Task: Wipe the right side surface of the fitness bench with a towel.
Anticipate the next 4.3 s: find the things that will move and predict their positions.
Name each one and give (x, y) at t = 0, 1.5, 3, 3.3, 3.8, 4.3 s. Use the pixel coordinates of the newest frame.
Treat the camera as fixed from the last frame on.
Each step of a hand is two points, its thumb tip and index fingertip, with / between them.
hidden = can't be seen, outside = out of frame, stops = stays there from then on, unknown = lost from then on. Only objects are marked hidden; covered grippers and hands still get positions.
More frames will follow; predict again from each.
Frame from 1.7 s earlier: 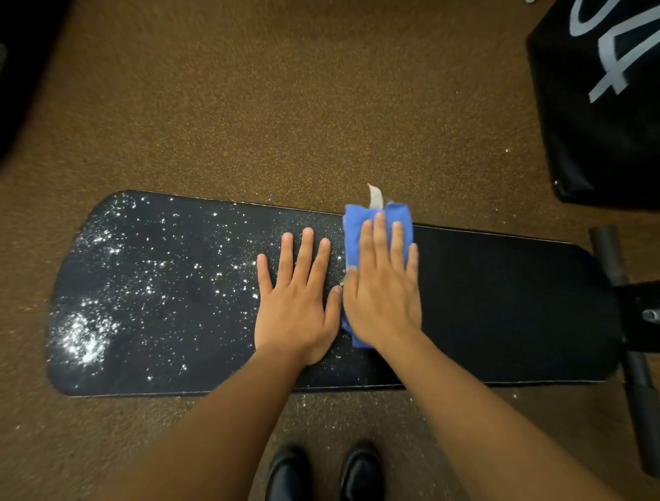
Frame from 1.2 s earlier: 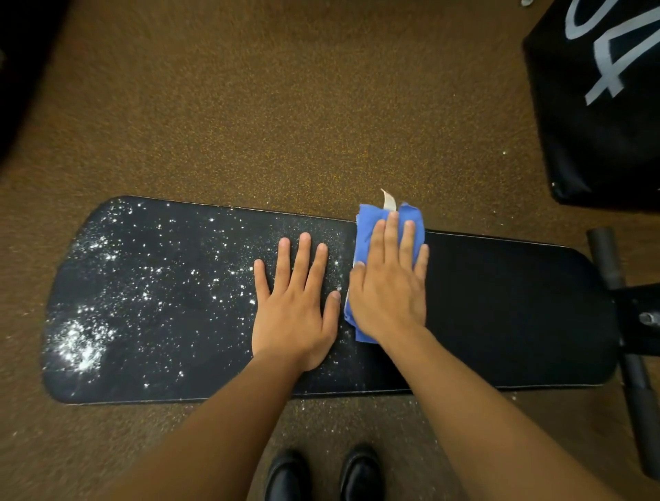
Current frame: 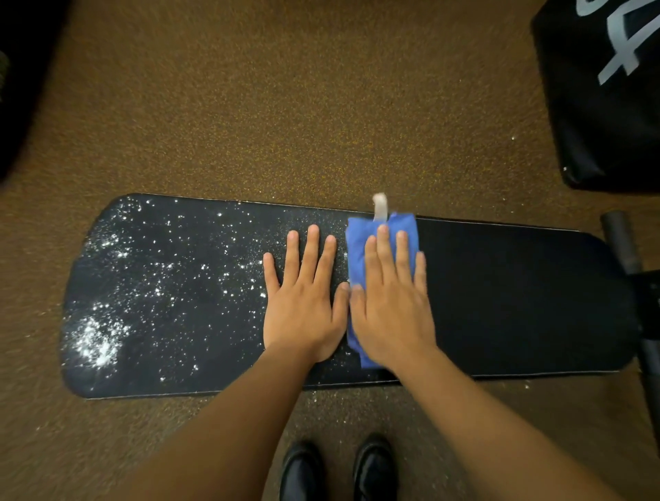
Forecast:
blue towel with white tag: (383, 290) (402, 269) (411, 313) (377, 278) (380, 262) (383, 263)
right hand: (360, 283)/(381, 240) (378, 253)/(408, 219) (389, 301)/(404, 259) (359, 273)/(369, 232) (356, 253)/(374, 214) (359, 248)/(383, 210)

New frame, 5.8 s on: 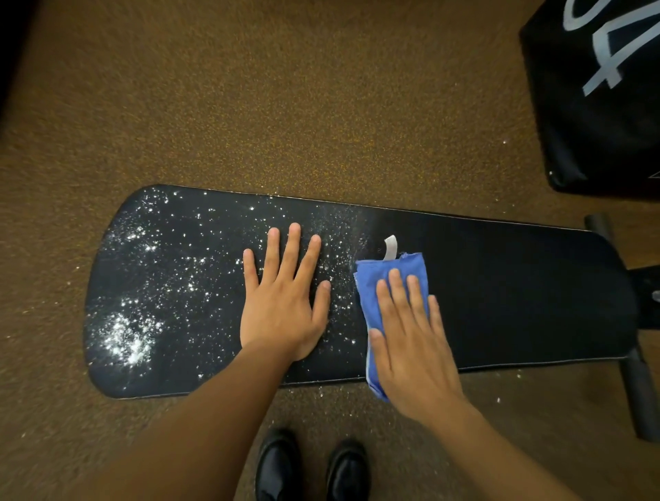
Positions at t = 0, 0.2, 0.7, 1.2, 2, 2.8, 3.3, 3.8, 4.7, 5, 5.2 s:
blue towel with white tag: (395, 326) (404, 274) (394, 286) (409, 291) (374, 293) (406, 283) (390, 285) (406, 299) (369, 327) (365, 260) (372, 335)
right hand: (375, 329)/(383, 284) (384, 262)/(400, 222) (372, 276)/(387, 235) (385, 282)/(401, 241) (351, 285)/(367, 242) (385, 272)/(405, 236) (366, 275)/(387, 238) (386, 288)/(407, 250) (348, 334)/(358, 286) (341, 251)/(362, 215) (353, 341)/(358, 292)

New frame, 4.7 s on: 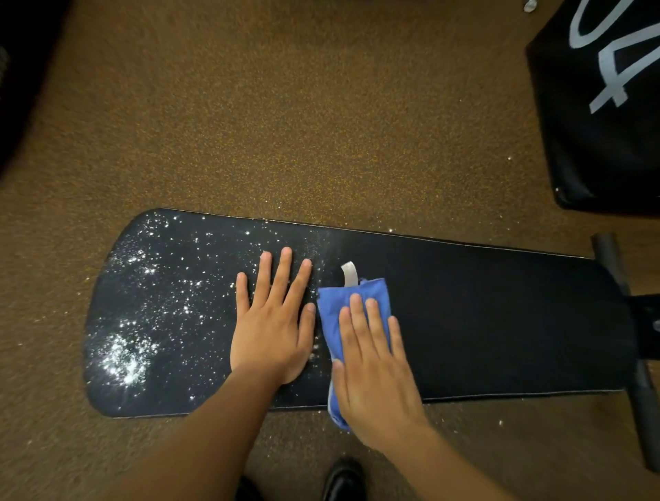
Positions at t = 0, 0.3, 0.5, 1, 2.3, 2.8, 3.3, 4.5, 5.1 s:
blue towel with white tag: (359, 353) (356, 285) (361, 361) (351, 358) (349, 312) (349, 347) (336, 361) (353, 284) (329, 271)
left hand: (308, 302)/(302, 262) (308, 303)/(302, 263) (306, 303)/(301, 263) (305, 302)/(300, 262) (269, 307)/(256, 258) (268, 304)/(255, 257) (264, 303)/(256, 258) stops
right hand: (338, 360)/(349, 311) (333, 277)/(355, 240) (342, 367)/(349, 317) (331, 361)/(343, 312) (322, 298)/(350, 254) (328, 334)/(347, 292) (315, 357)/(331, 313) (331, 268)/(356, 232) (308, 249)/(334, 213)

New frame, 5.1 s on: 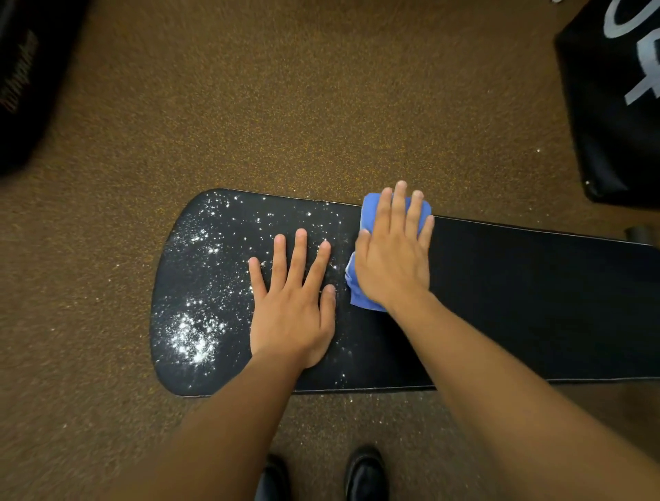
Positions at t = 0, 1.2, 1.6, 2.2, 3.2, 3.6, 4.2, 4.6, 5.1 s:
blue towel with white tag: (390, 253) (380, 314) (384, 272) (376, 326) (371, 308) (382, 256) (373, 291) (368, 316) (351, 259)
left hand: (326, 283)/(321, 241) (326, 283)/(319, 242) (325, 284)/(320, 243) (326, 284)/(319, 243) (325, 284)/(319, 243) (325, 283)/(316, 240) (321, 285)/(310, 242) (273, 279)/(264, 233) (275, 278)/(267, 232)
right hand: (370, 231)/(396, 195) (355, 307)/(365, 261) (361, 260)/(383, 222) (352, 320)/(364, 272) (349, 298)/(361, 255) (358, 241)/(380, 204) (351, 280)/(371, 239) (346, 308)/(363, 263) (327, 243)/(355, 206)

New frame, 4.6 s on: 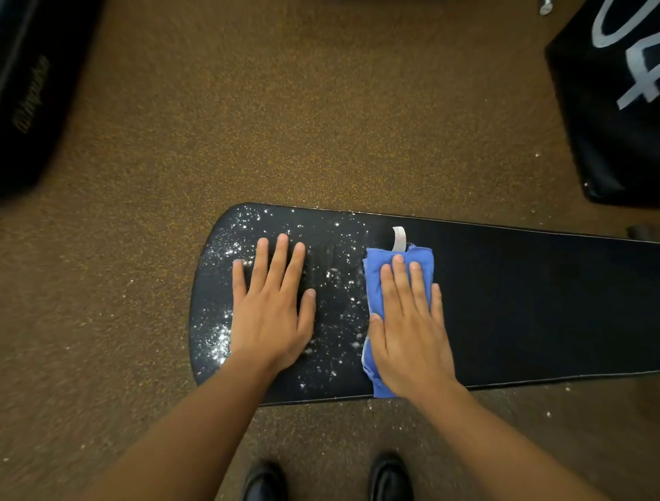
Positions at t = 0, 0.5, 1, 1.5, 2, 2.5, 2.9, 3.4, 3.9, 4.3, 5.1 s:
blue towel with white tag: (400, 321) (380, 267) (376, 259) (370, 260) (378, 253) (372, 264) (381, 321) (376, 328) (375, 331) (362, 354) (345, 266)
right hand: (379, 314)/(391, 270) (357, 252)/(382, 216) (354, 242)/(379, 204) (349, 246)/(371, 206) (359, 237)/(388, 205) (348, 256)/(369, 217) (364, 317)/(375, 267) (358, 326)/(371, 275) (356, 331)/(367, 280) (344, 363)/(353, 307) (323, 259)/(347, 216)

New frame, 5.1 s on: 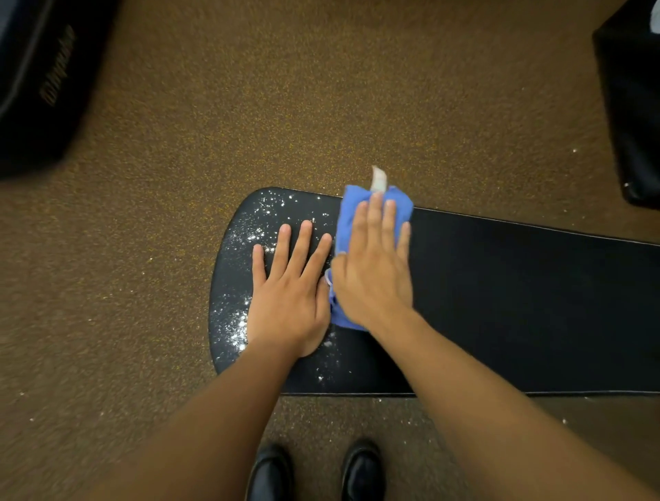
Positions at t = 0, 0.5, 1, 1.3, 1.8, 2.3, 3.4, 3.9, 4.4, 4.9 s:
blue towel with white tag: (370, 258) (390, 254) (365, 295) (399, 286) (407, 278) (388, 276) (388, 283) (357, 329) (330, 326) (333, 336)
left hand: (323, 276)/(322, 237) (326, 275)/(324, 235) (320, 272)/(313, 232) (320, 272)/(313, 230) (320, 271)/(313, 230) (317, 273)/(310, 232) (305, 273)/(296, 226) (273, 264)/(267, 219) (283, 268)/(277, 225) (277, 265)/(276, 222)
right hand: (348, 250)/(375, 206) (368, 246)/(393, 204) (343, 289)/(362, 243) (377, 278)/(399, 234) (386, 269)/(411, 228) (367, 264)/(391, 222) (365, 275)/(387, 230) (335, 328)/(352, 277) (306, 327)/(326, 275) (313, 338)/(327, 287)

